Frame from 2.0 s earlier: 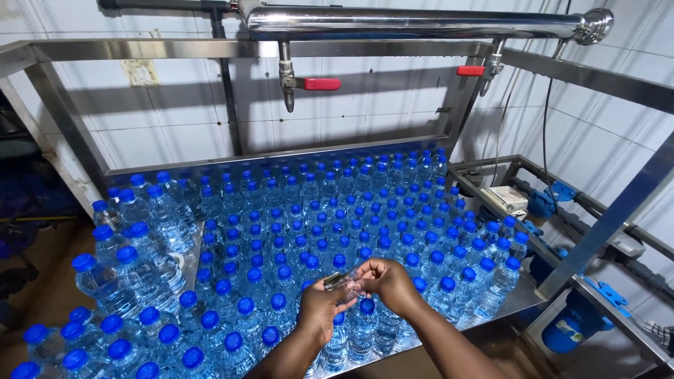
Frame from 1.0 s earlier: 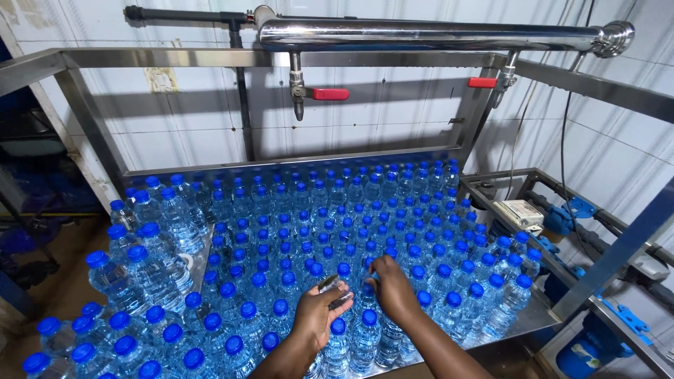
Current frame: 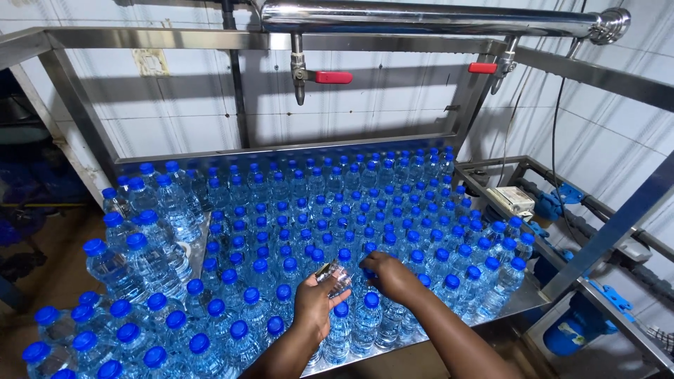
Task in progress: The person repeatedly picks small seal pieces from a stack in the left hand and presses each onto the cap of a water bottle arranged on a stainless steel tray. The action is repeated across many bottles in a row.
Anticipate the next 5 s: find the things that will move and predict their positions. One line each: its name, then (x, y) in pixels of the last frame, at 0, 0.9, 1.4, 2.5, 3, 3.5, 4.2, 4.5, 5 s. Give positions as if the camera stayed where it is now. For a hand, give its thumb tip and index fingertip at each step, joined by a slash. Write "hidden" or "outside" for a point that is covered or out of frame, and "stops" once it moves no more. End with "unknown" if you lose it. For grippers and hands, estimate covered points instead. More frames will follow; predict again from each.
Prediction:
stack of clear plastic seals: (331, 274) (347, 305) (346, 316) (370, 301) (357, 309) (330, 306) (344, 308) (330, 299) (297, 294)
clear plastic seal: hidden (368, 306) (404, 295) hidden hidden hidden hidden hidden hidden
clear plastic seal: hidden hidden hidden (388, 300) (380, 309) (370, 295) hidden hidden hidden
left hand: (336, 272)/(337, 268) (362, 308)/(361, 306) (364, 321)/(359, 310) (391, 304)/(383, 297) (373, 307)/(370, 302) (341, 303)/(337, 297) (360, 304)/(359, 300) (348, 299)/(345, 293) (313, 293)/(313, 287)
right hand: (369, 284)/(359, 267) (368, 308)/(373, 309) (407, 303)/(407, 292) (384, 300)/(386, 298) (391, 301)/(377, 305) (370, 292)/(371, 292) (360, 304)/(361, 300) (361, 295)/(356, 292) (355, 309)/(349, 299)

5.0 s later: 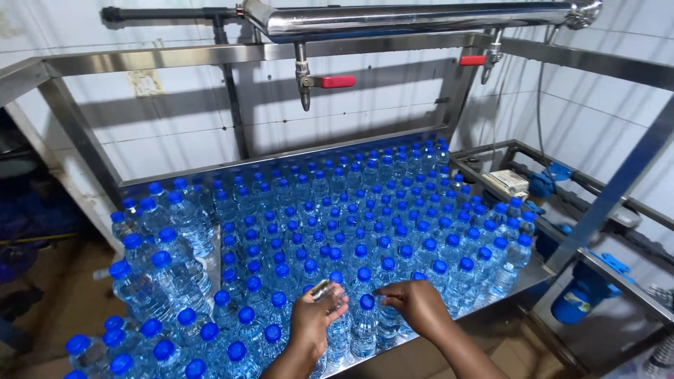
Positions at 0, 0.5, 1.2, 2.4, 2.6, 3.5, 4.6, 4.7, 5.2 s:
stack of clear plastic seals: (323, 293) (323, 288) (340, 295) (327, 273) (327, 272) (340, 270) (317, 268) stops
left hand: (339, 290)/(337, 284) (328, 288)/(333, 282) (352, 296)/(352, 291) (335, 273)/(336, 267) (335, 272)/(334, 264) (350, 270)/(348, 263) (325, 266)/(325, 260) (321, 266)/(324, 258) (330, 272)/(323, 266)
right hand: (380, 300)/(373, 292) (379, 315)/(359, 291) (361, 290)/(364, 292) (365, 289)/(355, 262) (362, 305)/(355, 275) (360, 262)/(358, 265) (351, 262)/(349, 232) (351, 273)/(348, 243) (338, 275)/(335, 257)

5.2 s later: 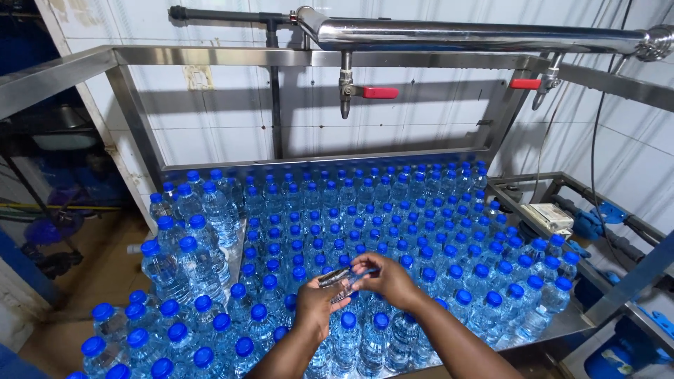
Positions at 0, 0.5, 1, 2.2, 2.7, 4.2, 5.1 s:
stack of clear plastic seals: (334, 279) (324, 279) (306, 281) (305, 288) (299, 290) (279, 286) (284, 287)
clear plastic seal: (356, 274) (342, 276) (360, 262) hidden hidden hidden hidden
clear plastic seal: hidden hidden hidden (319, 283) (312, 295) hidden hidden
left hand: (346, 282)/(339, 275) (336, 282)/(333, 278) (318, 282)/(316, 274) (316, 288)/(315, 282) (305, 290)/(307, 294) (287, 282)/(289, 277) (290, 285)/(292, 279)
right hand: (354, 287)/(352, 268) (342, 275)/(347, 275) (370, 267)/(357, 261) (313, 290)/(318, 280) (317, 294)/(312, 292) (351, 292)/(323, 256) (314, 295)/(318, 265)

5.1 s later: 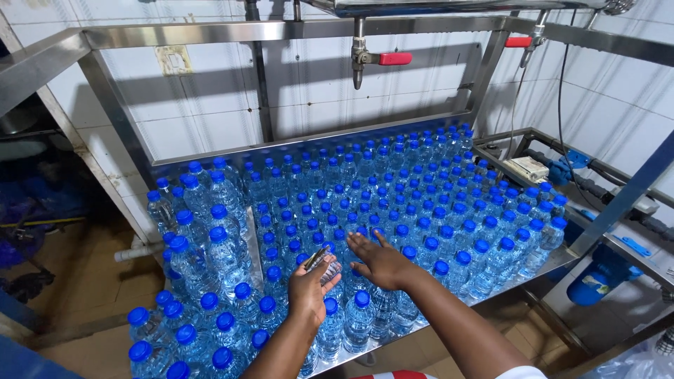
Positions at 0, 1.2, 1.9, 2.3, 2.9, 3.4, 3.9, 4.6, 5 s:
stack of clear plastic seals: (320, 262) (332, 267) (335, 269) (345, 275) (326, 272) (321, 274) (338, 281) (348, 282) (335, 279)
clear plastic seal: hidden hidden hidden hidden hidden hidden (356, 277) (371, 286) (385, 276)
left hand: (327, 259)/(325, 254) (347, 266)/(343, 262) (347, 268)/(347, 262) (362, 280)/(356, 273) (343, 275)/(337, 266) (335, 276)/(330, 268) (354, 281)/(348, 275) (363, 283)/(361, 275) (348, 277)/(345, 274)
right hand: (350, 266)/(345, 238) (395, 255)/(387, 251) (366, 283)/(370, 248) (357, 277)/(362, 270) (371, 265)/(368, 264) (358, 275)/(349, 255) (346, 296)/(355, 274) (389, 281)/(373, 276) (383, 281)/(386, 274)

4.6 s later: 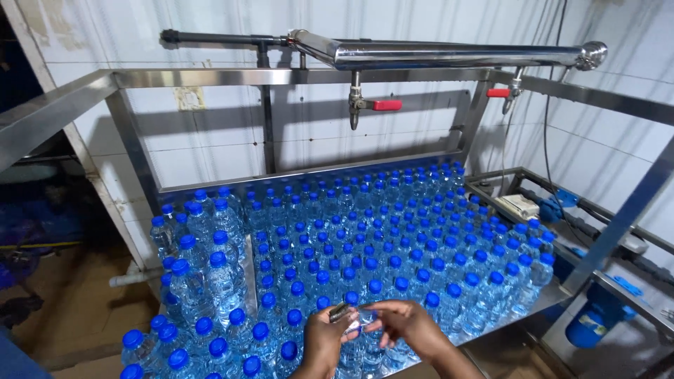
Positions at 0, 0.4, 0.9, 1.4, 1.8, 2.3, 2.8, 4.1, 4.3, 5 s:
stack of clear plastic seals: (340, 313) (327, 309) (336, 317) (349, 333) (341, 333) (310, 332) (310, 337) (282, 331) (279, 327) (285, 317)
clear plastic seal: (362, 317) (377, 308) hidden hidden hidden hidden hidden hidden hidden hidden
clear plastic seal: hidden hidden hidden (365, 326) (363, 329) (351, 323) hidden hidden hidden hidden
left hand: (355, 314)/(353, 306) (340, 308)/(338, 305) (343, 317)/(343, 310) (364, 333)/(356, 328) (357, 332)/(351, 327) (322, 326)/(315, 321) (322, 332)/(315, 327) (295, 328)/(292, 321) (289, 327)/(288, 317) (292, 316)/(295, 309)
right hand: (380, 312)/(365, 306) (375, 312)/(379, 305) (385, 333)/(370, 305) (366, 342)/(368, 321) (369, 324)/(371, 327) (358, 327)/(350, 316) (364, 345)/(342, 318) (330, 336)/(325, 326) (321, 334)/(321, 326) (344, 363)/(313, 326)

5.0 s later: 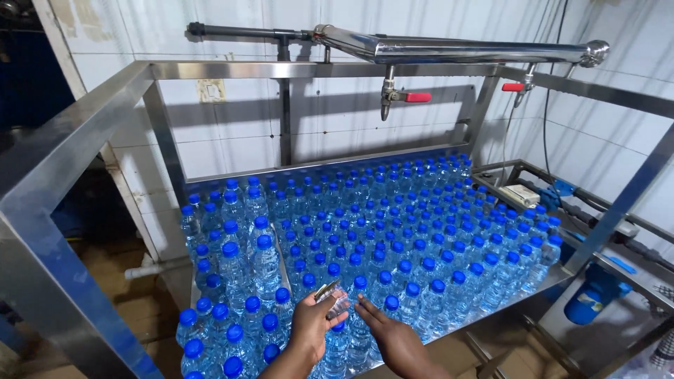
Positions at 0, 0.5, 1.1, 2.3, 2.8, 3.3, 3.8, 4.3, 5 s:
stack of clear plastic seals: (330, 294) (340, 304) (330, 301) (320, 294) (316, 298) (318, 296) (322, 297) (317, 294) (305, 295)
clear plastic seal: hidden hidden hidden hidden hidden hidden (340, 287) (339, 289) (347, 250)
left hand: (338, 293)/(338, 287) (354, 305)/(351, 300) (344, 298)/(344, 297) (327, 294)/(326, 286) (326, 296)/(324, 288) (331, 293)/(329, 291) (339, 297)/(332, 289) (330, 292)/(328, 286) (317, 292)/(312, 287)
right hand: (384, 336)/(354, 303) (353, 306)/(356, 304) (363, 294)/(348, 293) (357, 308)/(351, 275) (359, 292)/(348, 286) (333, 308)/(336, 296) (338, 291)/(349, 289) (345, 290)/(342, 295) (353, 254)/(349, 256)

